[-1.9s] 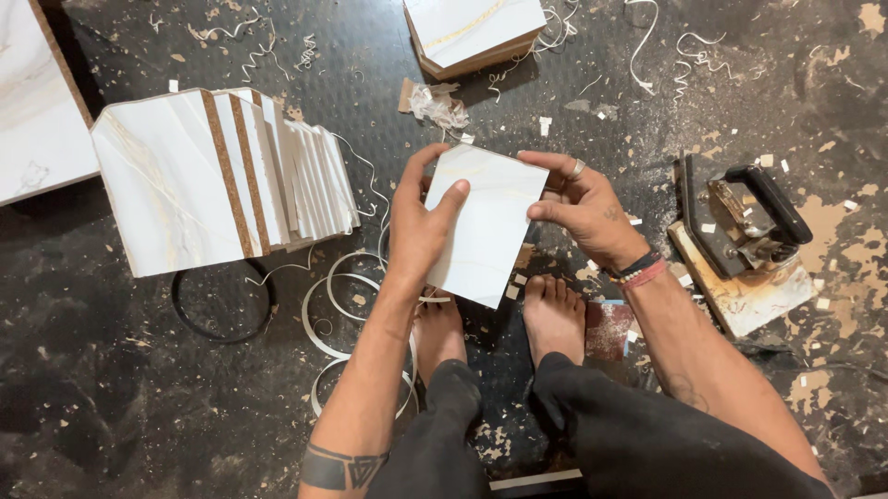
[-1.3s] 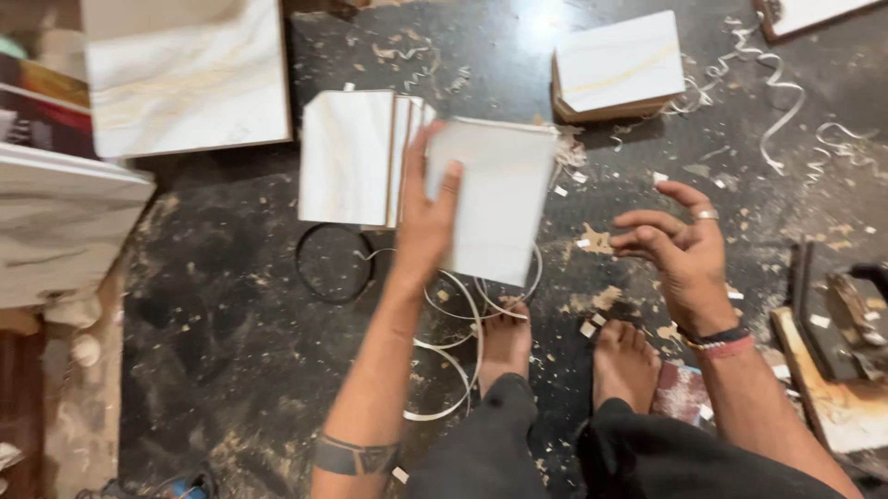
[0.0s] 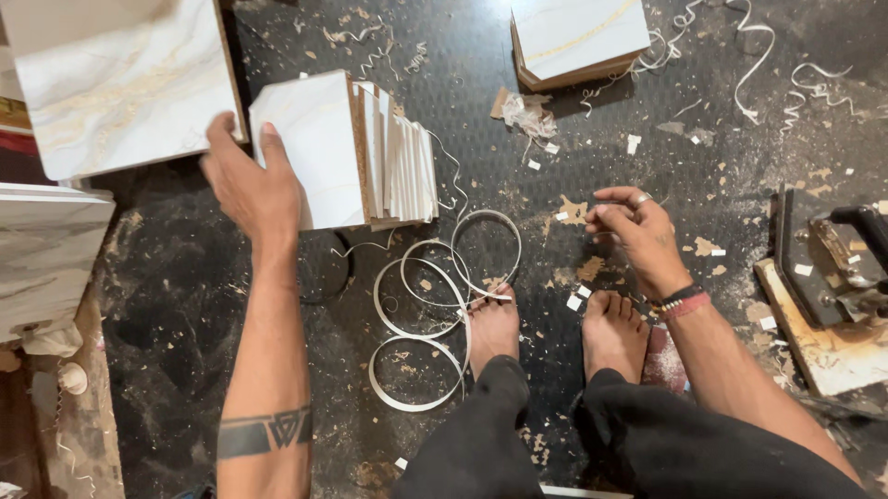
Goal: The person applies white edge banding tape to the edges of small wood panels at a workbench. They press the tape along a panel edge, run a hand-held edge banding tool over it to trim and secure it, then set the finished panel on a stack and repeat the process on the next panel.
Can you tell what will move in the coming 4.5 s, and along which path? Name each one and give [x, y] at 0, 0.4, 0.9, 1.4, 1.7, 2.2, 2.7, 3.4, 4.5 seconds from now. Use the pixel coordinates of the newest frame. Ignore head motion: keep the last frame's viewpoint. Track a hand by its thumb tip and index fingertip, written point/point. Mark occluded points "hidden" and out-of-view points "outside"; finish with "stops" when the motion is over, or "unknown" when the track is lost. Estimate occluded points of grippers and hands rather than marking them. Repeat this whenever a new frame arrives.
white marble-pattern wood panel: [580, 29] [580, 29] [585, 30] [584, 42] [574, 149] [580, 182] [578, 175] [558, 176] [561, 163]
white edge banding tape: [437, 305] [437, 305] [409, 270] [406, 275] [444, 288] [418, 257] [422, 240] [420, 243] [421, 254]
left hand: [262, 126]/[228, 107] [503, 313]/[515, 299] [457, 281]/[463, 271] [469, 254]/[469, 244] [436, 211]/[427, 203] [545, 204]/[556, 170] [571, 193]/[577, 169] [528, 198]/[528, 177] [553, 187]/[561, 165]
right hand: [604, 210]/[599, 199] [585, 153]/[593, 151] [626, 76]/[608, 39] [612, 106]/[619, 93] [624, 162]/[625, 148] [614, 181]/[609, 159] [584, 187]/[589, 161] [610, 179]/[607, 161] [693, 172]/[700, 149]

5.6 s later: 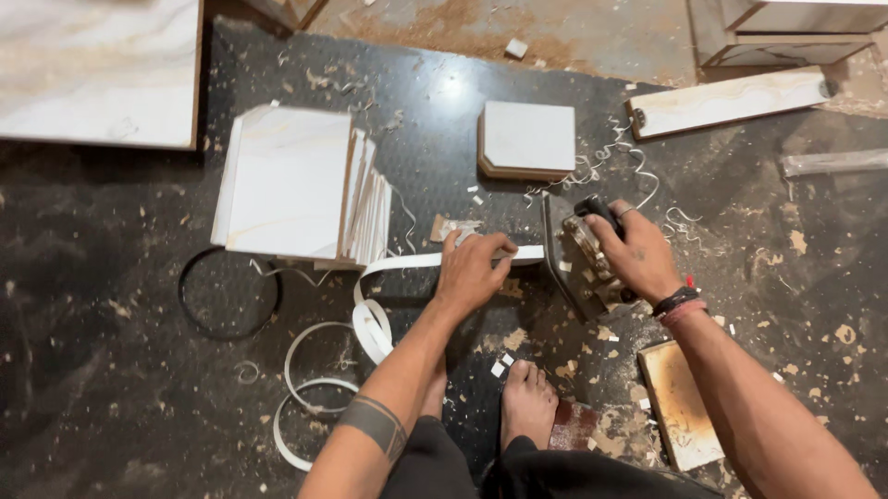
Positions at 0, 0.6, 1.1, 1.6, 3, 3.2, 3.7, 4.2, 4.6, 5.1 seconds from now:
white marble-pattern wood panel: [497, 261] [472, 264] [474, 269] [516, 270] [486, 269] [482, 267] [483, 269] [484, 269] [488, 273] [503, 270]
old black-handled iron: [588, 256] [521, 253] [527, 256] [577, 256] [539, 261] [531, 259] [531, 258] [532, 260] [534, 260] [560, 266]
left hand: [508, 259]/[512, 252] [464, 261]/[463, 256] [460, 263]/[465, 259] [507, 265]/[506, 259] [480, 264]/[481, 247] [484, 257]/[480, 250] [491, 260]/[478, 258] [488, 259]/[473, 248] [487, 272]/[487, 260] [488, 270]/[497, 255]
right hand: [593, 218]/[603, 217] [513, 210]/[532, 205] [528, 217]/[544, 208] [582, 215]/[596, 217] [531, 222]/[552, 221] [527, 221]/[547, 219] [528, 225]/[550, 225] [533, 226]/[556, 223] [533, 228]/[555, 226] [560, 237]/[581, 231]

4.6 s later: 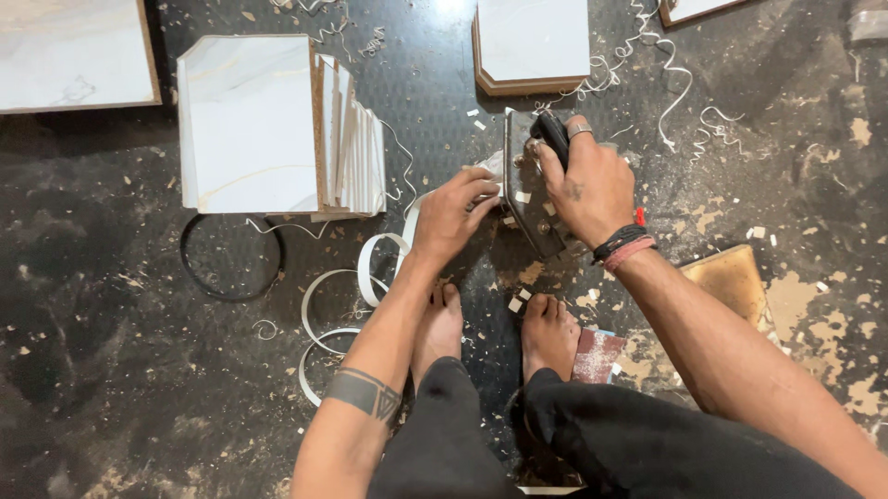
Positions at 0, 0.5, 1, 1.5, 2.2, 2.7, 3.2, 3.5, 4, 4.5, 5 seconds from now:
white marble-pattern wood panel: [495, 202] [512, 197] [543, 201] [549, 197] [547, 190] [549, 195] [528, 198] [528, 200] [545, 195] stops
old black-handled iron: [541, 182] [572, 186] [662, 204] [724, 289] [742, 286] stops
left hand: [494, 201]/[493, 188] [495, 199]/[504, 180] [502, 202]/[495, 198] [499, 195]/[499, 189] [501, 202]/[502, 194] [501, 209]/[504, 200] [516, 202]/[514, 185] [515, 204]/[516, 185] [504, 200]/[501, 184] [517, 199]/[517, 170] [522, 219]/[546, 174]
right hand: [541, 144]/[567, 139] [573, 152]/[598, 142] [671, 172]/[682, 152] [722, 272]/[730, 260] [494, 145]/[518, 166] [637, 99]/[586, 146] [534, 202]/[536, 185] [538, 203]/[540, 187] [500, 165]/[510, 161] [566, 139]/[562, 129] [551, 146]/[554, 133]

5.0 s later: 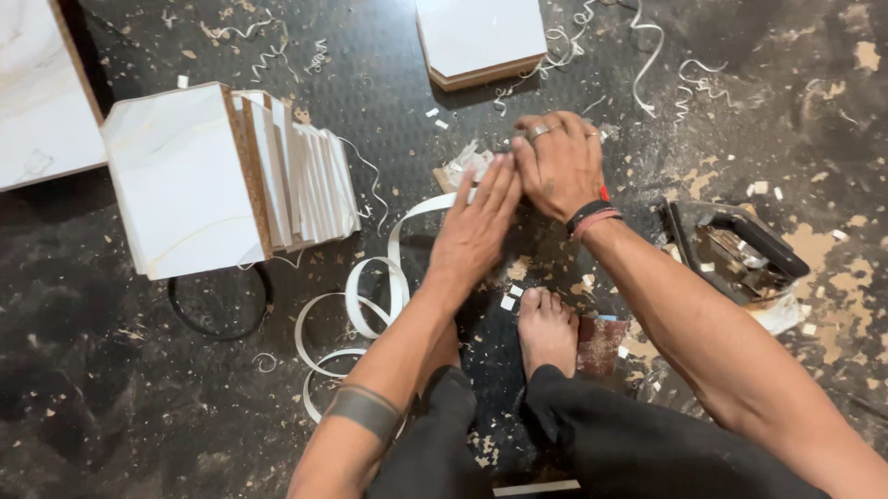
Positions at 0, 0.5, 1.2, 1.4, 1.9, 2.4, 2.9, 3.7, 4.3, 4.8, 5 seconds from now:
white edge banding tape: [368, 298] [369, 287] [365, 291] [366, 290] [365, 293] [363, 291] [361, 292] [428, 296] [461, 272] stops
old black-handled iron: [734, 252] [734, 252] [734, 252] [734, 252] [734, 252] [734, 252] [734, 252] [734, 252] [734, 252] [697, 244] [646, 219]
left hand: [498, 216]/[514, 166] [470, 223]/[491, 170] [471, 224]/[496, 167] [471, 222]/[497, 164] [473, 220]/[495, 166] [468, 226]/[491, 174] [488, 218]/[483, 160] [497, 195]/[493, 177] [491, 193]/[486, 172] stops
right hand: [514, 137]/[516, 121] [488, 145]/[499, 104] [594, 148]/[576, 162] [587, 162]/[585, 171] [600, 152]/[621, 163] [497, 149]/[512, 134] [545, 130]/[556, 111] [542, 189]/[542, 167] [716, 193]/[733, 186] [713, 187]/[709, 202] [696, 154]/[667, 173]

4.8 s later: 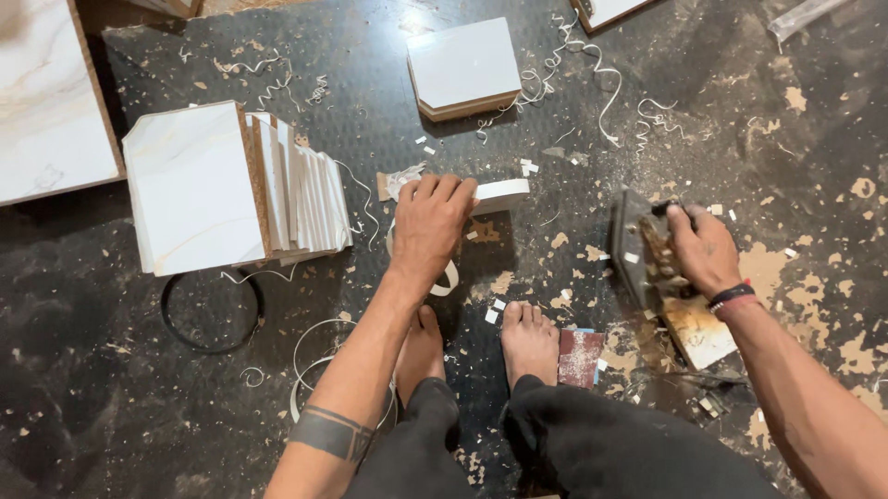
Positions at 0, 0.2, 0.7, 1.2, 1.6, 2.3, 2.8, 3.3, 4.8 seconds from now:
white marble-pattern wood panel: [488, 198] [489, 199] [481, 198] [479, 201] [479, 203] [446, 212] [445, 214] [450, 210] [472, 208]
white edge banding tape: [444, 284] [446, 282] [449, 281] [439, 286] [446, 280] [424, 287] [424, 272] [369, 289] [335, 323]
old black-handled iron: [659, 252] [611, 224] [552, 200] [541, 202] [533, 205] [471, 211] [454, 215] [455, 213] [552, 188]
left hand: [474, 202]/[471, 185] [474, 203]/[471, 188] [469, 198]/[466, 184] [471, 202]/[467, 190] [469, 204]/[469, 190] [439, 209]/[436, 195] [446, 201]/[439, 202] [451, 198]/[444, 192] [454, 217]/[450, 199]
right hand: [673, 207]/[672, 222] [654, 175]/[631, 192] [606, 123]/[593, 156] [593, 124]/[577, 156] [554, 130]/[563, 149] [483, 135]/[514, 130] [465, 140]/[496, 138] [459, 141]/[487, 131] [577, 115]/[576, 140]

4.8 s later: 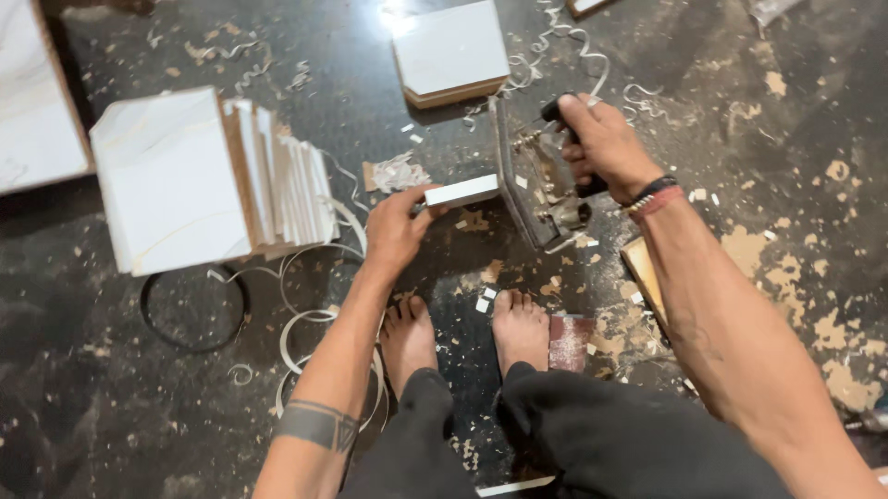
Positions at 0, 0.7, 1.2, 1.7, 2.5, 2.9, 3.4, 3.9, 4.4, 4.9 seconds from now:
white marble-pattern wood panel: [461, 195] [465, 192] [469, 196] [467, 195] [455, 197] [472, 187] [465, 196] [481, 197] [473, 198] [454, 207]
old black-handled iron: [542, 173] [646, 241] [677, 255] stops
left hand: [443, 206]/[438, 187] [445, 212]/[430, 178] [440, 204]/[434, 186] [447, 202]/[441, 188] [441, 208]/[434, 187] [433, 204]/[429, 198] [447, 214]/[430, 177] [474, 218]/[469, 161] [451, 215]/[450, 165] [451, 220]/[445, 198]
right hand: [565, 100]/[564, 125] [638, 211]/[643, 218] [594, 170]/[594, 166] [456, 148]/[461, 117] [454, 169]/[449, 138] [387, 193]/[387, 137] [475, 152]/[477, 127] [487, 154]/[477, 143] [480, 162]/[472, 141] [441, 175]/[432, 129]

